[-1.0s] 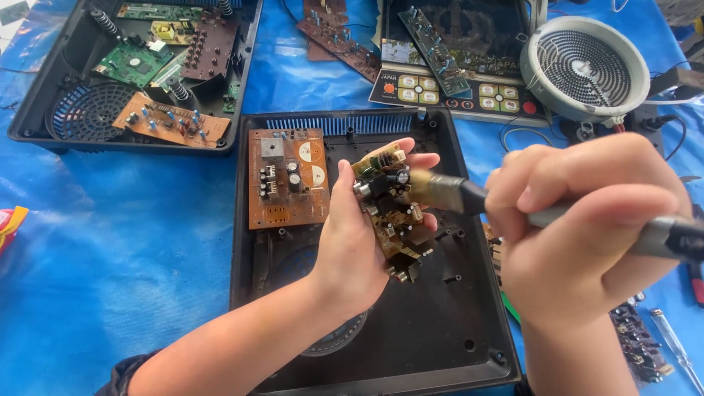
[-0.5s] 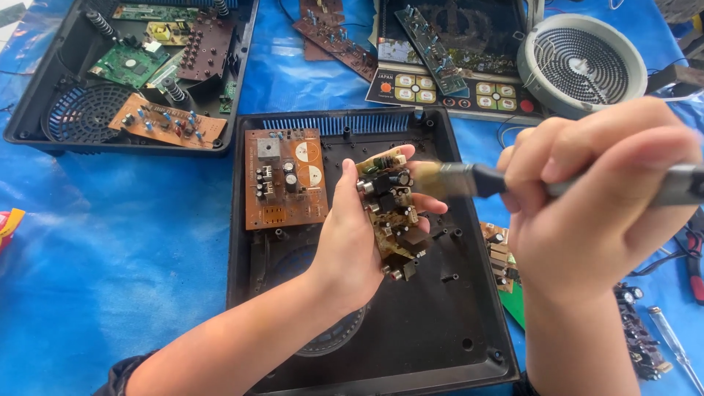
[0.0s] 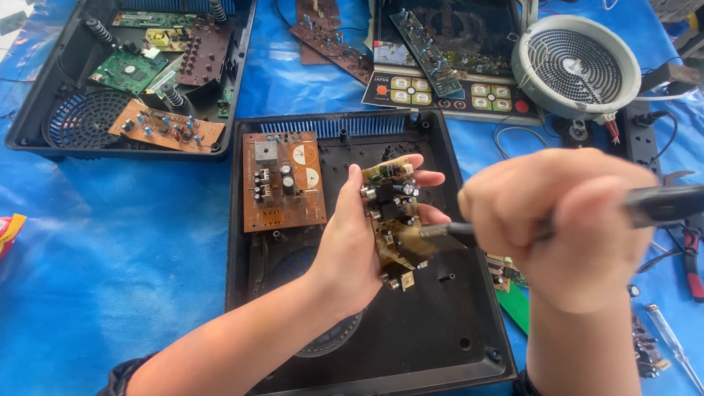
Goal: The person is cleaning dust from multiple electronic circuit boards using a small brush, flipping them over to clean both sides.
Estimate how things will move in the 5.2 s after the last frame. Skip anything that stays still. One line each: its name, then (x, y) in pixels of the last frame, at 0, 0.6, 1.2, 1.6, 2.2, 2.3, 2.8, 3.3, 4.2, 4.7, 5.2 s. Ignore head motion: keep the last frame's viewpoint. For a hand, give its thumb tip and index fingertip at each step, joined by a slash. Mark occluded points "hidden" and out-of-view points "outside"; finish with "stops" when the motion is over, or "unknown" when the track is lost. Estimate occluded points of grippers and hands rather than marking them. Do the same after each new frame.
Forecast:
small yellow-brown circuit board with jacks: (396, 222) (406, 235) (409, 243) (400, 235) (396, 259) (389, 253) (369, 230) (360, 227) (355, 217) (365, 225) (352, 226)
paintbrush with gray and black handle: (550, 223) (548, 208) (536, 271) (559, 276) (512, 279) (516, 279) (487, 234) (493, 202) (487, 191) (435, 211) (514, 209)
left hand: (352, 164)/(418, 155) (372, 173)/(436, 172) (380, 177)/(442, 182) (365, 172)/(427, 173) (367, 180)/(423, 190) (352, 176)/(414, 189) (327, 166)/(370, 180) (312, 162)/(360, 174) (257, 160)/(338, 144) (328, 162)/(343, 159) (298, 166)/(314, 161)
right hand: (602, 184)/(529, 244) (584, 156)/(517, 201) (545, 303)/(509, 313) (574, 296)/(494, 300) (517, 323)/(481, 322) (524, 318)/(489, 318) (462, 206)/(442, 250) (498, 146)/(454, 200) (477, 127)/(442, 194) (415, 167)/(406, 223) (527, 136)/(499, 209)

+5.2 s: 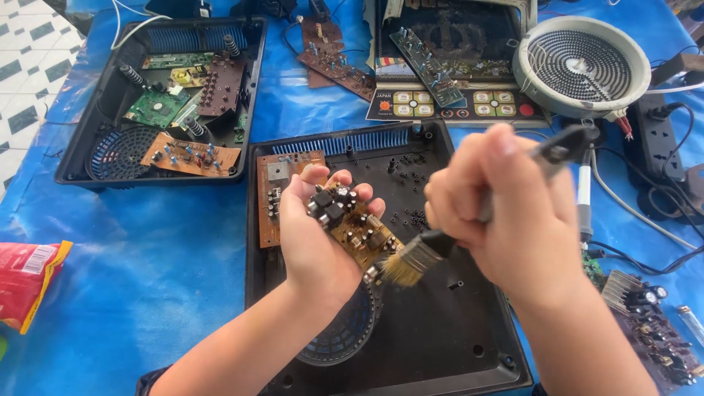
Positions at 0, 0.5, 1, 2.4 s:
small yellow-brown circuit board with jacks: (356, 231) (358, 226) (354, 230) (369, 262)
paintbrush with gray and black handle: (487, 207) (466, 202) (514, 206) (474, 247)
left hand: (302, 178)/(317, 172) (288, 175)/(315, 164) (317, 171)/(325, 163) (375, 238)/(373, 213)
right hand: (492, 139)/(476, 208) (493, 132)/(453, 189) (608, 214)/(543, 186) (529, 239)/(507, 225)

